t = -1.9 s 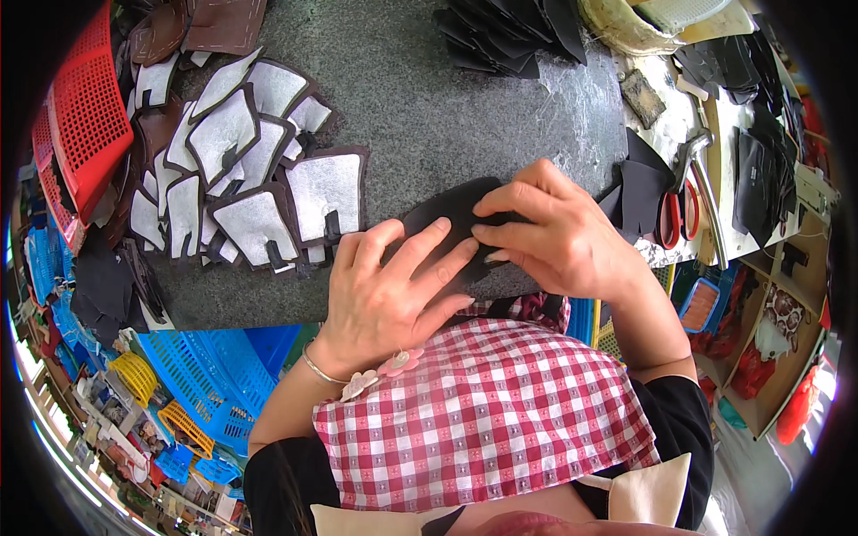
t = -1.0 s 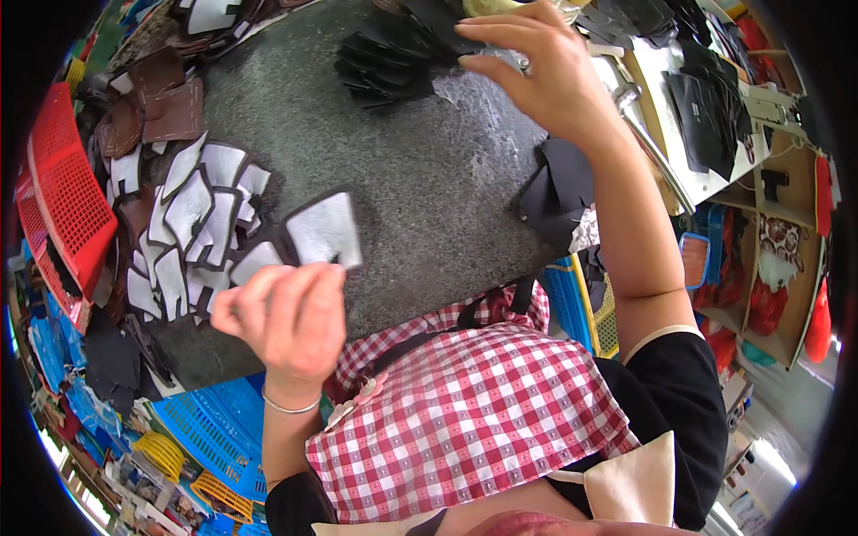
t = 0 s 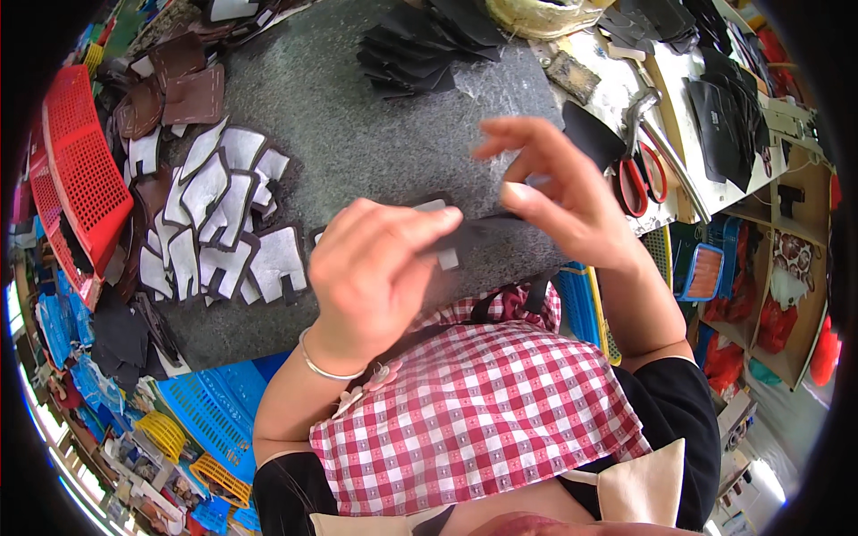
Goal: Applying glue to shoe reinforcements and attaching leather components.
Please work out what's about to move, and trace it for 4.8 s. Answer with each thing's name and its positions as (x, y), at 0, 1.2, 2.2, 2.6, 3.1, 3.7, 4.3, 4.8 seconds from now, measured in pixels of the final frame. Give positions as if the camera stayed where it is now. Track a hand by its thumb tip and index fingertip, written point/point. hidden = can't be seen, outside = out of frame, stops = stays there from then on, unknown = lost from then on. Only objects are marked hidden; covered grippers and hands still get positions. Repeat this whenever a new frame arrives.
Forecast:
black leather piece: (480, 239) (418, 243) (434, 20) hidden hidden hidden hidden hidden
black leather piece: (590, 134) (590, 134) (590, 134) (590, 134) (585, 137) (502, 286) (435, 214) (438, 275)
black leather piece: hidden (555, 190) (555, 190) (555, 190) (555, 190) (556, 156) (593, 129) (593, 129)
brown piece with white notched reinforcement: (344, 243) (344, 243) (344, 243) (324, 179) (425, 236) stops
left hand: (436, 237)/(449, 217) (392, 270)/(407, 246) (342, 300)/(333, 268) (336, 228)/(336, 193) (423, 292)/(426, 273) (503, 283)/(503, 251) (409, 226)/(409, 191) (395, 301)/(416, 275)
right hand: (495, 209)/(483, 142) (476, 268)/(437, 233) (482, 62)/(473, 40) (502, 21)/outside (606, 148)/(615, 130) (614, 129)/(610, 112) (471, 220)/(450, 193) (480, 286)/(452, 259)

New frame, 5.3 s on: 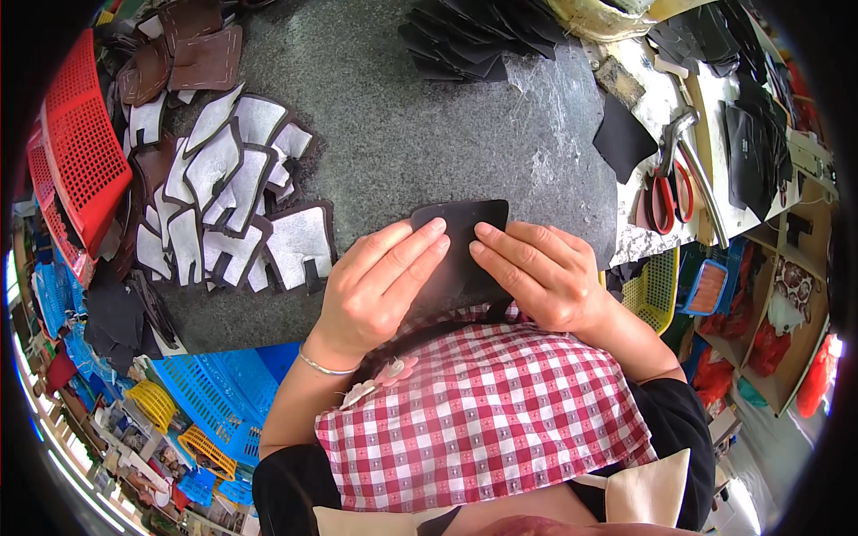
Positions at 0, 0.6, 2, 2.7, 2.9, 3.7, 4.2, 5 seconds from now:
stack of black leather pieces: (479, 36) (479, 36) (468, 13) (27, 279) hidden hidden hidden hidden
black leather piece: (623, 137) (623, 137) (623, 137) (623, 137) (623, 137) (623, 137) (628, 130) (436, 229)
left hand: (411, 260)/(440, 239) (423, 288)/(450, 254) (399, 188)/(408, 145) unknown
right hand: (504, 274)/(484, 245) (492, 274)/(481, 239) (467, 62)/outside (406, 295)/(407, 204) (488, 163)/(527, 68) (669, 143)/(688, 124) (659, 145)/(662, 140) (491, 241)/(459, 221)

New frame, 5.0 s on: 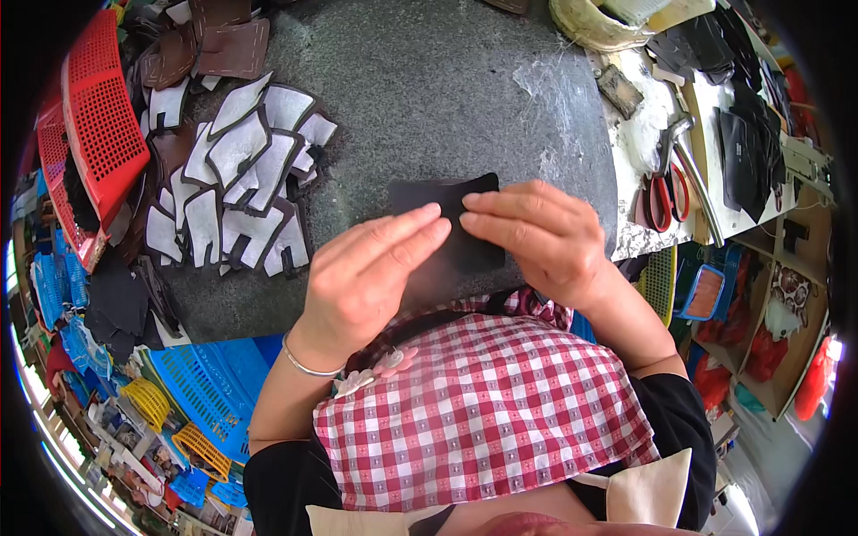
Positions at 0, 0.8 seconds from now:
left hand: (389, 254)/(437, 222) (411, 256)/(437, 229)
right hand: (501, 233)/(472, 211) (496, 253)/(474, 214)

